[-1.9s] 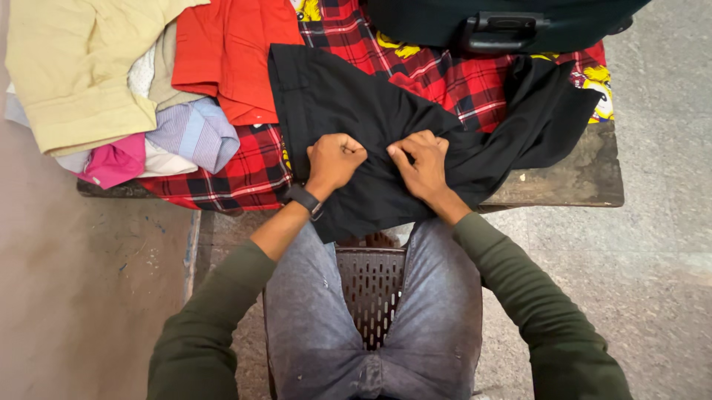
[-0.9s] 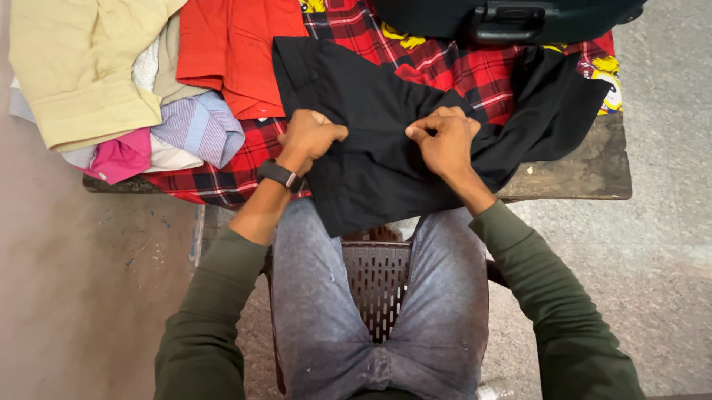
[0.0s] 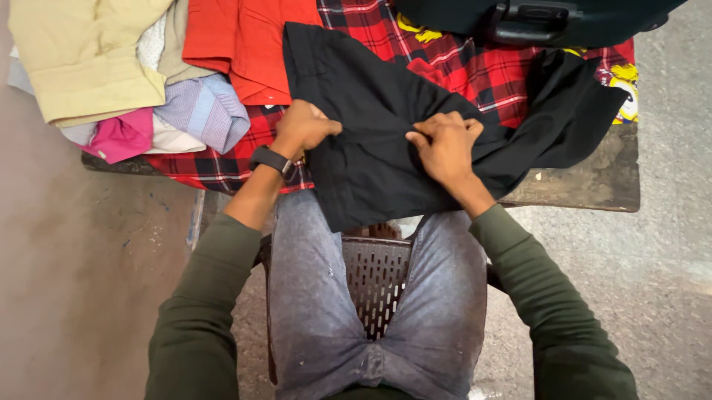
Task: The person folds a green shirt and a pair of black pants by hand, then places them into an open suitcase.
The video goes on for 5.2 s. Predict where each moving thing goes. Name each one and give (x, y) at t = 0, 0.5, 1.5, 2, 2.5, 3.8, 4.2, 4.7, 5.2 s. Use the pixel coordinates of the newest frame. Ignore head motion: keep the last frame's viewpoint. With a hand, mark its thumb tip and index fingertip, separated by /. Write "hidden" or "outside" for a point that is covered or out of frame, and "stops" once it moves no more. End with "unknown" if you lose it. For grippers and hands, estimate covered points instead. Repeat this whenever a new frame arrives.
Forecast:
black pants: (417, 122) (426, 128) (446, 128) (445, 127) (448, 129) (463, 122) (462, 123) (446, 101) (437, 109)
left hand: (336, 130)/(326, 130) (331, 114)/(321, 120) (347, 113)/(323, 93) (347, 112)/(326, 99) (360, 112)/(327, 92) (418, 211)/(423, 141) (408, 203)/(426, 182) (295, 81)/(311, 61) (269, 83)/(279, 75)
right hand: (408, 135)/(416, 129) (429, 129)/(438, 124) (370, 141)/(369, 132) (362, 132)/(361, 120) (361, 126)/(360, 127) (616, 129)/(624, 135) (615, 125)/(611, 126) (601, 106)/(607, 110) (522, 107)/(523, 104)

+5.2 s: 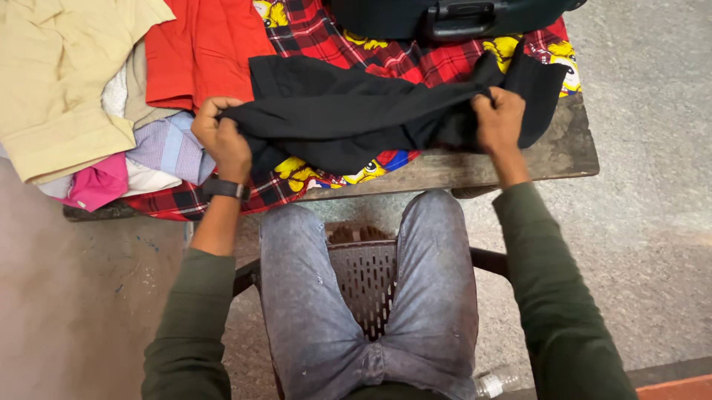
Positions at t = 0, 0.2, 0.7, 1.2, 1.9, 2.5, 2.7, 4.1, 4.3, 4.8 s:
black pants: (389, 113) (390, 132) (382, 149) (350, 148) (358, 139) (356, 140) (359, 143) (370, 149) (375, 142) (361, 111)
left hand: (228, 113)/(237, 105) (254, 126)/(278, 141) (304, 129)/(264, 100) (231, 100)/(219, 90) (347, 161)/(343, 125) (333, 146)/(334, 140) (336, 150)/(340, 142) (332, 110)/(328, 79) (294, 99)/(292, 85) (379, 155)/(375, 134)
right hand: (468, 99)/(469, 97) (456, 189)/(452, 171) (425, 301)/(419, 284) (457, 119)/(464, 114) (544, 95)/(540, 79) (564, 96)/(558, 75) (552, 106)/(553, 107) (583, 115)/(573, 85) (630, 109)/(624, 71) (579, 93)/(580, 99)

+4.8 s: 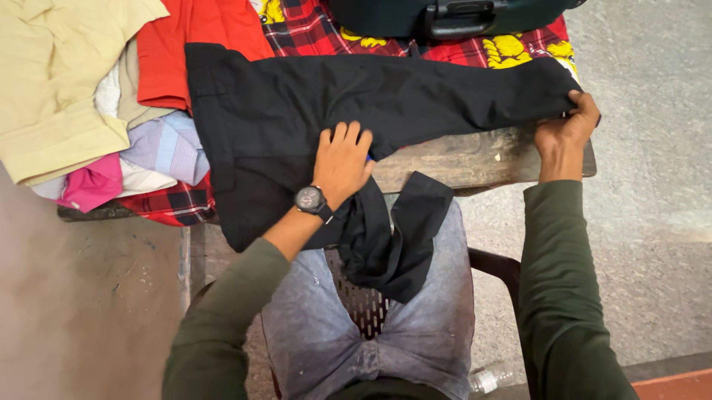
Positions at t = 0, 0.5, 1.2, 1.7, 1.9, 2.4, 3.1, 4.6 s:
black pants: (350, 111) (352, 131) (347, 140) (352, 142) (340, 141) (341, 138) (343, 132) (331, 140)
left hand: (368, 157)/(364, 136) (324, 164)/(320, 149) (297, 106)/(288, 100) (268, 100)/(237, 59) (301, 123)/(269, 77) (307, 145)/(284, 92) (292, 147)/(275, 113) (289, 137)/(275, 104)
right hand: (575, 92)/(575, 99) (584, 46)/(593, 41) (502, 86)/(510, 77) (468, 86)/(494, 58) (464, 86)/(490, 59) (468, 85)/(495, 60) (346, 199)/(345, 189) (371, 138)/(379, 107)

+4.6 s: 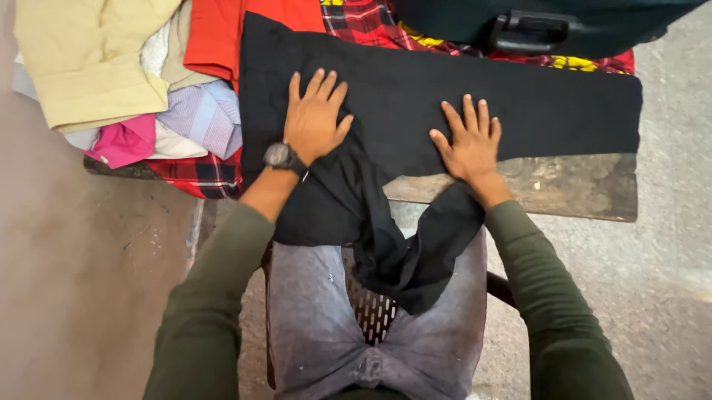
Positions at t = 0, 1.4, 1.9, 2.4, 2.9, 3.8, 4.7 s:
right hand: (432, 133)/(446, 103) (438, 135)/(456, 103) (438, 135)/(456, 103) (439, 129)/(472, 94) (434, 130)/(471, 96) (394, 191)/(406, 193) (449, 272)/(420, 249)

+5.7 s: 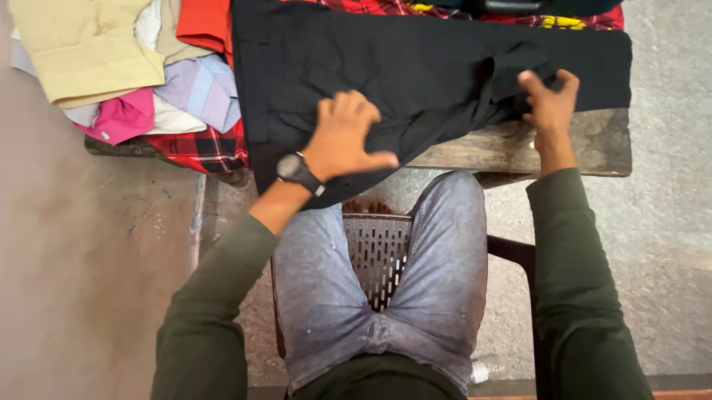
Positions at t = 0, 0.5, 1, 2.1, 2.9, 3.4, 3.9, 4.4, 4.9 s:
black pants: (406, 89) (403, 86) (398, 89) (412, 91) (398, 89) (409, 83) (418, 72) stops
left hand: (386, 159)/(372, 118) (343, 154)/(354, 137) (353, 123)/(333, 107) (339, 85)/(334, 98) (369, 143)/(367, 117) (306, 142)/(304, 139) unknown
right hand: (525, 81)/(556, 73) (525, 80)/(529, 78) (592, 93)/(586, 96) (626, 74)/(618, 63) (421, 117)/(447, 74) (494, 62)/(500, 78) (511, 56)/(549, 15) (469, 84)/(489, 79) (402, 152)/(401, 145)

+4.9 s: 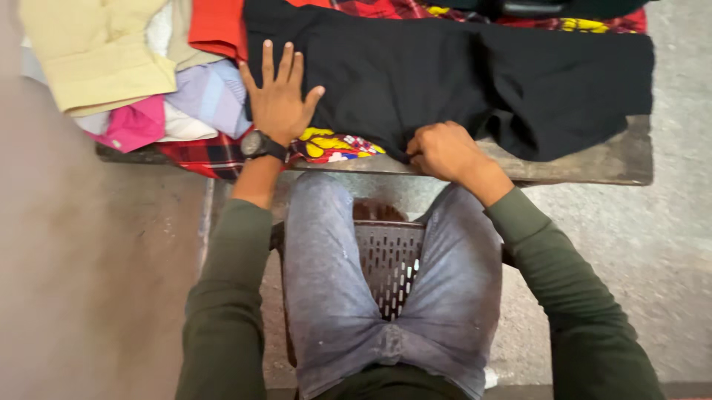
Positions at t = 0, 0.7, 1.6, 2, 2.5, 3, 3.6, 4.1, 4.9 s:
black pants: (432, 80) (424, 85) (434, 79) (443, 81) (446, 90) (433, 87) (430, 90) (432, 86) (426, 95)
left hand: (320, 87)/(294, 52) (240, 34)/(235, 28) (366, 81)/(356, 43) (430, 87)/(424, 45) (433, 91)/(412, 48) (435, 92)/(414, 46) (432, 99)/(417, 52) (428, 91)/(411, 47) (437, 37)/(435, 31)
right hand: (414, 161)/(413, 153) (404, 172)/(394, 169) (493, 82)/(496, 85) (579, 108)/(645, 97) outside (626, 72)/(632, 62) (619, 48)/(621, 46) (555, 58)/(576, 34) (586, 69)/(613, 58)

